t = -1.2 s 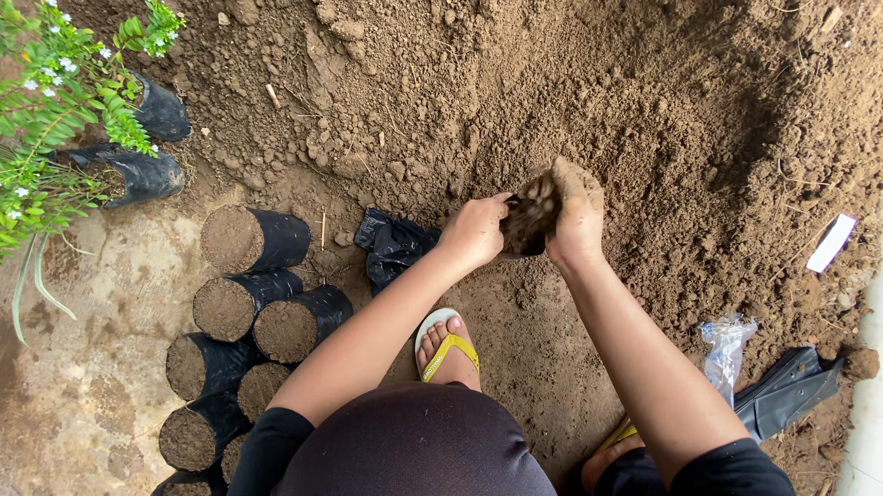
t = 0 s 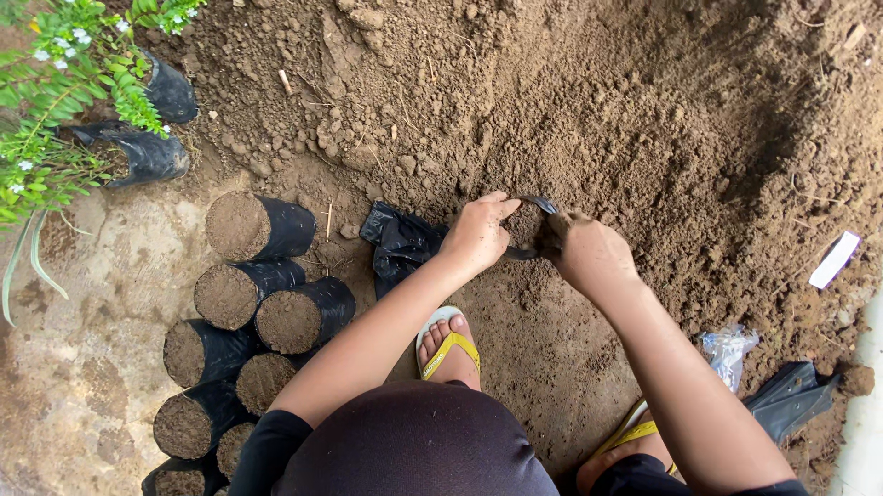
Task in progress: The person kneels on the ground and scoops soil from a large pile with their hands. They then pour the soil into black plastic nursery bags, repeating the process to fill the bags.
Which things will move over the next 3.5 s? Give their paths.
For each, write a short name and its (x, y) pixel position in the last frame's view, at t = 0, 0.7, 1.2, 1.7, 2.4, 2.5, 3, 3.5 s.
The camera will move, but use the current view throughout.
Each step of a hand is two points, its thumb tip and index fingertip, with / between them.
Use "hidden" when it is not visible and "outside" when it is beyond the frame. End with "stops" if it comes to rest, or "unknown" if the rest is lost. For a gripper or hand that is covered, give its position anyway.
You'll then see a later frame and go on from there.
left hand: (496, 236)/(519, 207) (501, 227)/(517, 202) (494, 232)/(515, 207) (495, 227)/(516, 210) (502, 225)/(486, 243) (500, 222)/(492, 246) (492, 221)/(481, 241) (491, 230)/(489, 236)
right hand: (558, 255)/(558, 232) (545, 225)/(551, 231) (527, 248)/(529, 245) (554, 228)/(588, 197) (546, 232)/(570, 216) (545, 234)/(549, 217) (555, 221)/(555, 196) (569, 235)/(564, 206)

